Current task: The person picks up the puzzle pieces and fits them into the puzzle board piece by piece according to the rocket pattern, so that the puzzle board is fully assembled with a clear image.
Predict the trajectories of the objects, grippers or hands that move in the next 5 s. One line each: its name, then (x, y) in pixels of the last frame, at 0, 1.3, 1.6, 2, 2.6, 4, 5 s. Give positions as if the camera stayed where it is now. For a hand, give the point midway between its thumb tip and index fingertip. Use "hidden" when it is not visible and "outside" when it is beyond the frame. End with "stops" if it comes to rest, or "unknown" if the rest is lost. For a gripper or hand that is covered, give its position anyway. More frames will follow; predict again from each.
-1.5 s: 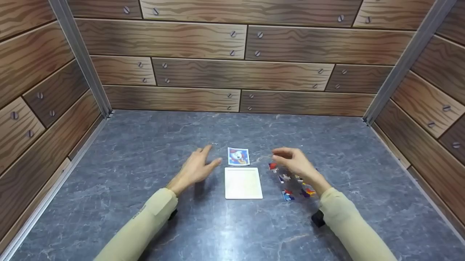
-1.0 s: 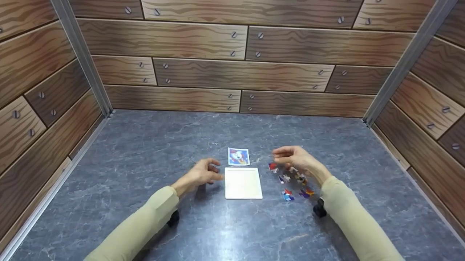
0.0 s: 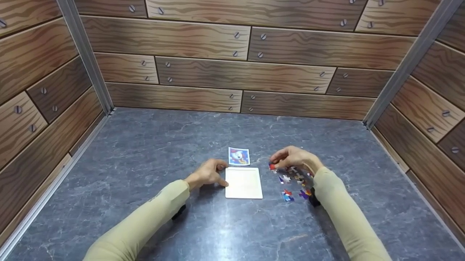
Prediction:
red corner puzzle piece: (273, 167) (272, 165) (269, 163) (264, 161) (252, 167) (234, 174) (233, 174)
right hand: (278, 167) (278, 168) (274, 163) (270, 162) (259, 168) (243, 174) (244, 177)

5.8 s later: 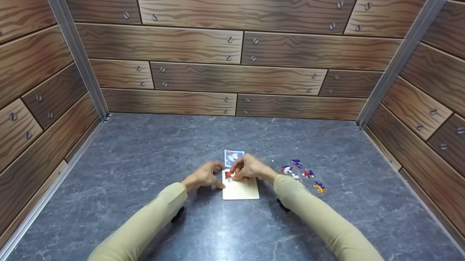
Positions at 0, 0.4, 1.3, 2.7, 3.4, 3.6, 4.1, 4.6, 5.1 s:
right hand: (239, 178) (240, 178) (241, 178) (263, 165) (282, 166) (286, 167) (290, 170) stops

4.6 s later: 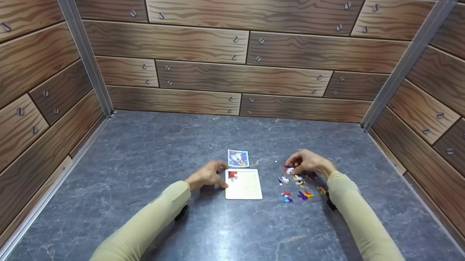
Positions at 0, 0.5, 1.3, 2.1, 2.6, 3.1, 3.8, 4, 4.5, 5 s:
red, white and purple puzzle piece: (289, 170) (289, 169) (280, 166) (263, 170) (258, 172) (248, 172) (242, 173) stops
right hand: (294, 172) (293, 172) (286, 167) (271, 171) (265, 174) (257, 175) (252, 175) stops

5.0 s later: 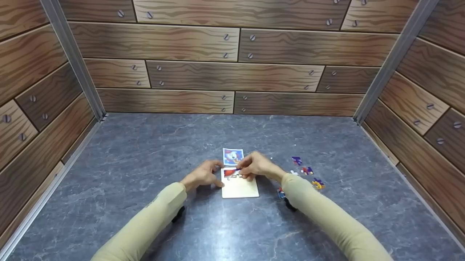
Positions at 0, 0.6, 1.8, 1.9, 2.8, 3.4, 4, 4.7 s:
right hand: (245, 174) (244, 175) (251, 169) (252, 169) (274, 162) (291, 158) (301, 160) (301, 162)

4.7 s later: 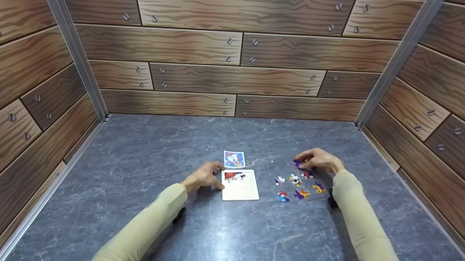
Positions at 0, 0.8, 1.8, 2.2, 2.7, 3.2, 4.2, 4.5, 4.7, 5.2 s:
purple corner puzzle piece: (298, 164) (297, 163) (290, 162) (285, 161) (277, 164) (268, 169) (251, 175) (249, 175) stops
right hand: (302, 166) (301, 167) (296, 163) (290, 162) (283, 164) (274, 169) (258, 176) stops

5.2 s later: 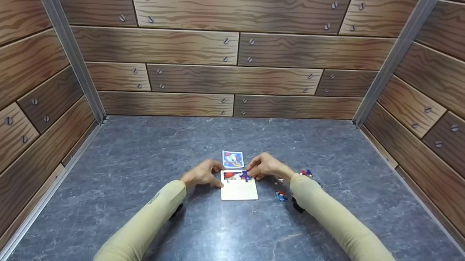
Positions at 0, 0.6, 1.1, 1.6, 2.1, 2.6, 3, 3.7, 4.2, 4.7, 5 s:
right hand: (254, 176) (253, 177) (254, 176) (253, 179) (252, 178) (252, 178) (254, 175) (271, 174) (281, 176) (282, 180) (282, 181)

